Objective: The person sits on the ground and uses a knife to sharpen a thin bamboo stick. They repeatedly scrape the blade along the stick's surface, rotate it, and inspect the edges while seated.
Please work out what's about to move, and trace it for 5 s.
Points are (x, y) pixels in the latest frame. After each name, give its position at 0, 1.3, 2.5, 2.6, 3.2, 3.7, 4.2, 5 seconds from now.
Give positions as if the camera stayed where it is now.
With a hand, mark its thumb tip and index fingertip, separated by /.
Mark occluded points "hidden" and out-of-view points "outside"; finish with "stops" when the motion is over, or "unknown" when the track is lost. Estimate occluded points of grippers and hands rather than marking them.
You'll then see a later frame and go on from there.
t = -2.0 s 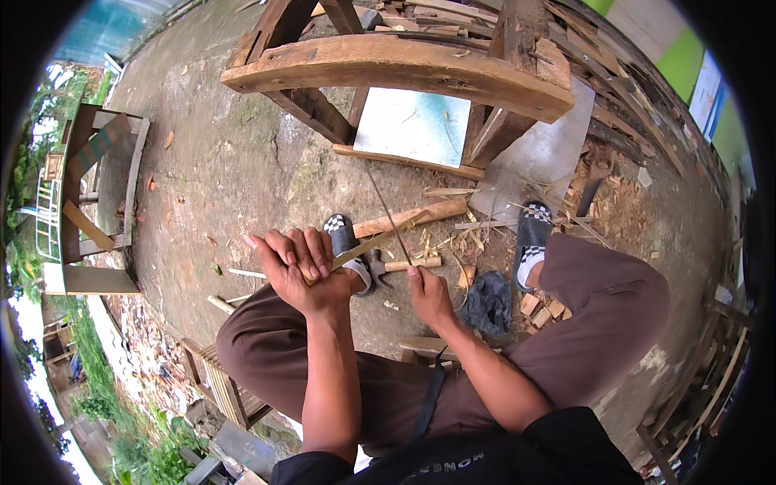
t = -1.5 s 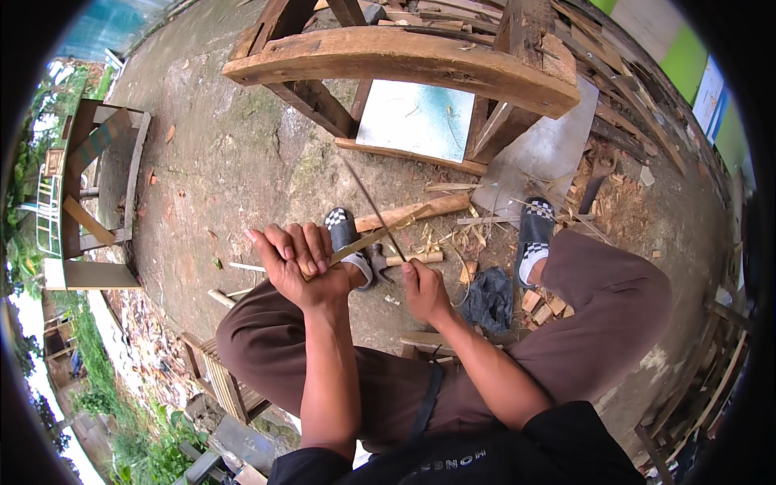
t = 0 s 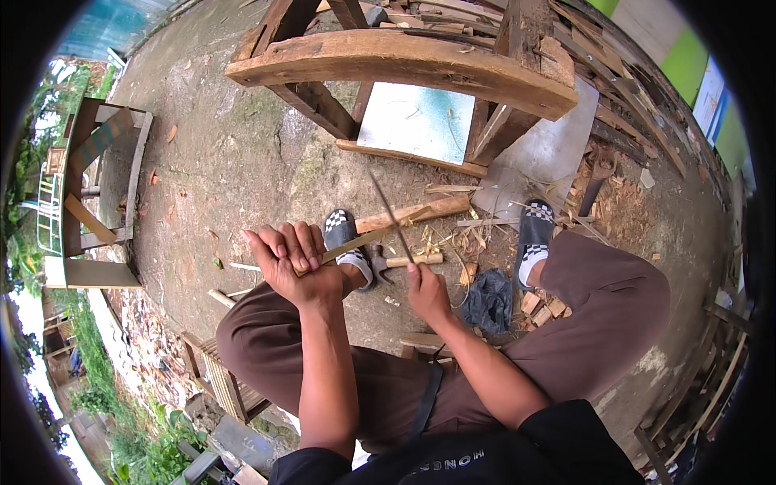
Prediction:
thin bamboo stick: (366, 240) (355, 237) (360, 239) (360, 236) (363, 233) (362, 233) (360, 234) (234, 268)
long knife with wooden handle: (398, 232) (392, 229) (408, 231) (408, 228) (430, 233) (432, 240) (441, 244) (490, 220)
left hand: (240, 235)/(277, 254) (236, 236)/(272, 253) (244, 233)/(284, 255) (245, 232)/(285, 254) (243, 229)/(282, 249) (244, 225)/(284, 247) (245, 218)/(284, 238) (135, 317)/(170, 288)
right hand: (409, 266)/(414, 277) (407, 263)/(412, 274) (420, 258)/(424, 276) (417, 258)/(421, 275) (426, 259)/(428, 270) (435, 260)/(435, 275) (444, 260)/(440, 278) (497, 275)/(506, 284)

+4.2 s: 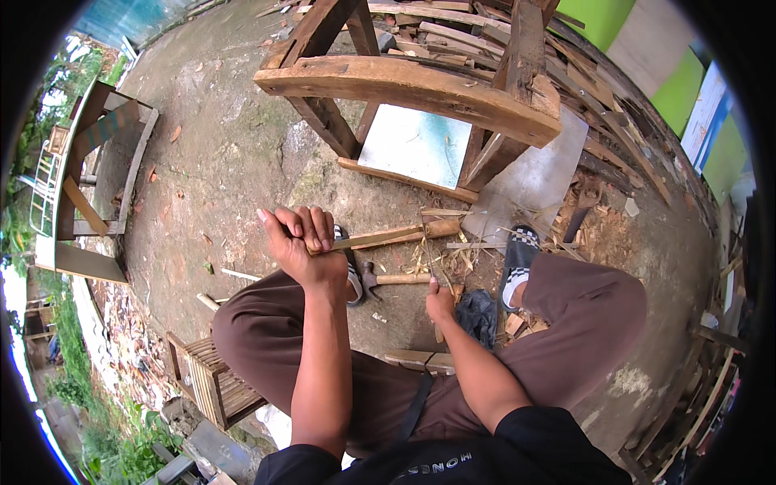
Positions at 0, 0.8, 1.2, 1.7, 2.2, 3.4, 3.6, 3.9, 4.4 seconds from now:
thin bamboo stick: (364, 239) (247, 255) (323, 177) (392, 218) (412, 184) (385, 172) (375, 176) (376, 181) (334, 130)
long knife with wooden handle: (430, 264) (481, 236) (649, 214) (631, 203) (633, 221) (627, 215) (621, 214) (615, 216) (649, 220)
left hand: (257, 213)/(293, 235) (133, 296)/(176, 269) (165, 231)/(186, 234) (168, 203)/(186, 219) (209, 170)/(244, 151) (210, 160)/(231, 139) (203, 164)/(223, 150) (198, 167)/(219, 156) (187, 178)/(203, 160)
right hand: (432, 279)/(428, 297) (485, 287)/(493, 297) (614, 232)/(607, 246) (607, 216)/(591, 222) (612, 221)/(600, 213) (597, 221)/(592, 211) (593, 223)/(586, 209) (597, 222)/(587, 207) (633, 223)/(622, 198)

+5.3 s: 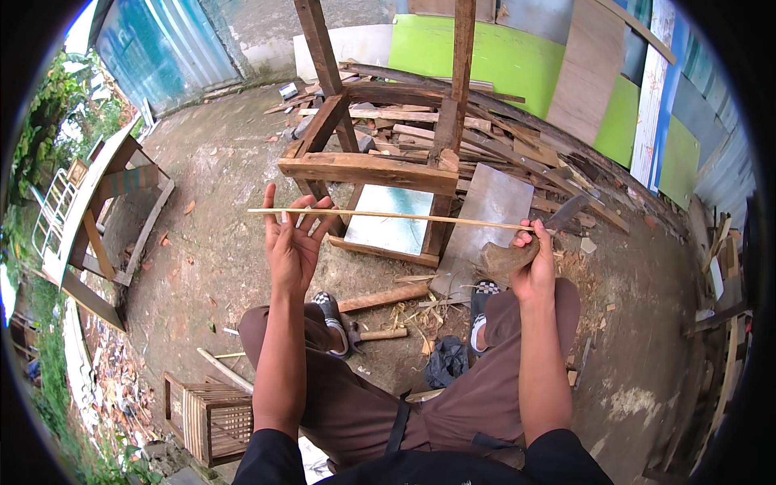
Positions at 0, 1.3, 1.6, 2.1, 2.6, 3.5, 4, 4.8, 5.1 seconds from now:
thin bamboo stick: (394, 216) (422, 214) (372, 191) (389, 201) (395, 202) (377, 279) (378, 243) (374, 257) (376, 265)
long knife with wooden handle: (543, 230) (567, 222) (483, 198) (376, 261) (361, 290) (396, 215) (393, 227) (389, 256) (392, 248)
left hand: (280, 212)/(277, 187) (362, 322)/(372, 323) (373, 283)/(391, 277) (384, 280)/(392, 275) (372, 301)/(376, 320) (346, 386)/(353, 368) (356, 334)/(369, 321) (349, 359)/(363, 345) (351, 371)/(364, 357)
right hand: (539, 222)/(532, 224) (570, 210)/(555, 192) (495, 227)/(480, 213) (416, 290)/(404, 268) (406, 304)/(391, 284) (431, 256)/(425, 234) (422, 256)/(409, 238) (422, 274)/(409, 255) (423, 272)/(409, 254)

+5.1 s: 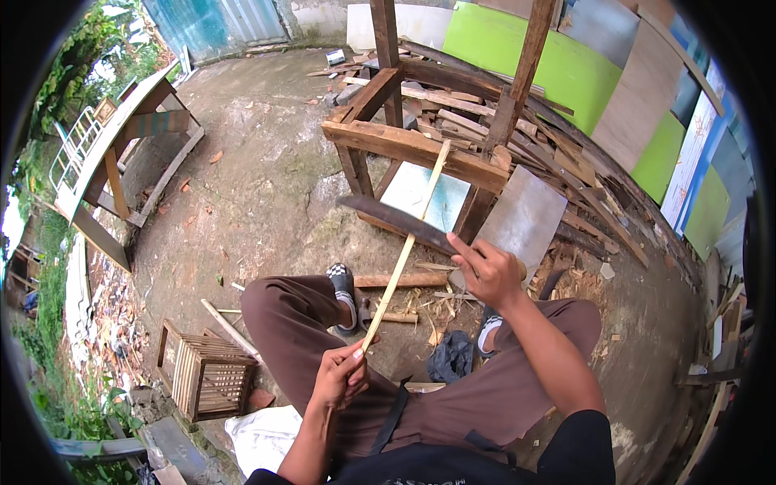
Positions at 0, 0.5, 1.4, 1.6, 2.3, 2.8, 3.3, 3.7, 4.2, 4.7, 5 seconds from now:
thin bamboo stick: (407, 249) (399, 275) (375, 248) (409, 204) (422, 195) (423, 193) (422, 201) (421, 200) (419, 204) (413, 216) (413, 218)
long knife with wooden handle: (428, 234) (444, 209) (501, 174) (452, 192) (414, 219) (379, 276) (417, 225) (408, 237) (428, 221) (423, 229) (419, 230)
left hand: (362, 353)/(378, 340) (351, 385)/(366, 373) (336, 364)/(346, 347) (368, 288)/(378, 271) (385, 280)/(394, 261) (385, 280)/(395, 273) (387, 284)/(395, 264) (385, 286)/(393, 266) (379, 292)/(390, 271) (372, 304)/(383, 282) (371, 307)/(384, 288)
right hand: (454, 265)/(445, 244) (461, 249)/(455, 226) (509, 216)/(512, 195) (478, 232)/(478, 208) (443, 258)/(435, 238) (428, 282)/(417, 264) (440, 257)/(434, 237) (439, 256)/(434, 235) (443, 251)/(437, 231) (450, 253)/(446, 230) (443, 261)/(438, 239)

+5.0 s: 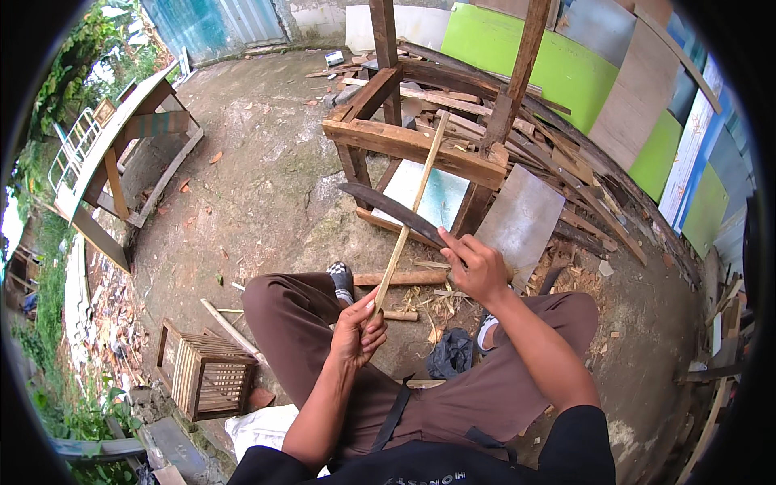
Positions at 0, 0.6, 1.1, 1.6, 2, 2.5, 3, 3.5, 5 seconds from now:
thin bamboo stick: (413, 215) (414, 213) (417, 211) (413, 219) (409, 237) (408, 245) (411, 250) (407, 255) (409, 239)
long knife with wooden handle: (420, 226) (399, 261) (428, 215) (401, 274) (413, 246) (421, 229) (433, 218) (414, 263) (438, 198)
left hand: (372, 302)/(384, 283) (373, 302)/(385, 284) (376, 301)/(388, 281) (372, 307)/(384, 287) (367, 328)/(379, 308) (365, 343)/(380, 325) (365, 350)/(378, 331) (363, 354)/(377, 336) (361, 333)/(373, 316)
right hand: (443, 257)/(438, 234) (434, 276)/(422, 255) (452, 246)/(446, 225) (440, 265)/(430, 243) (442, 267)/(432, 248) (448, 256)/(443, 233) (450, 251)/(445, 230) (452, 262)/(443, 242) (457, 231)/(453, 210)

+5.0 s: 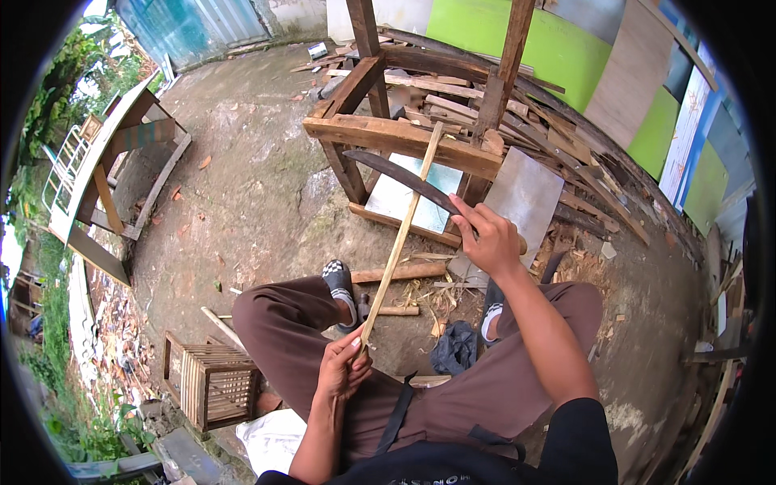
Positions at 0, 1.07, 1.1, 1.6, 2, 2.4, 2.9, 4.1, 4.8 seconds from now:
thin bamboo stick: (401, 238) (402, 248) (403, 249) (402, 245) (399, 253) (404, 281) (375, 308) (367, 247) (364, 245)
long knife with wooden handle: (429, 193) (436, 201) (439, 194) (442, 185) (425, 211) (444, 194) (435, 261) (421, 308) (433, 312)
left hand: (357, 338)/(369, 320) (360, 359)/(368, 338) (360, 359)/(369, 338) (359, 356)/(370, 335) (358, 364)/(368, 343) (364, 372)/(374, 353) (343, 346)/(363, 339) (312, 226)/(347, 261) (310, 221)/(347, 253)
right hand: (451, 227)/(446, 206) (457, 240)/(450, 219) (460, 231)/(456, 209) (458, 226)/(454, 203) (458, 223)/(455, 200) (458, 223)/(456, 204) (449, 277)/(450, 269) (425, 313)/(424, 311) (430, 315)/(433, 326)

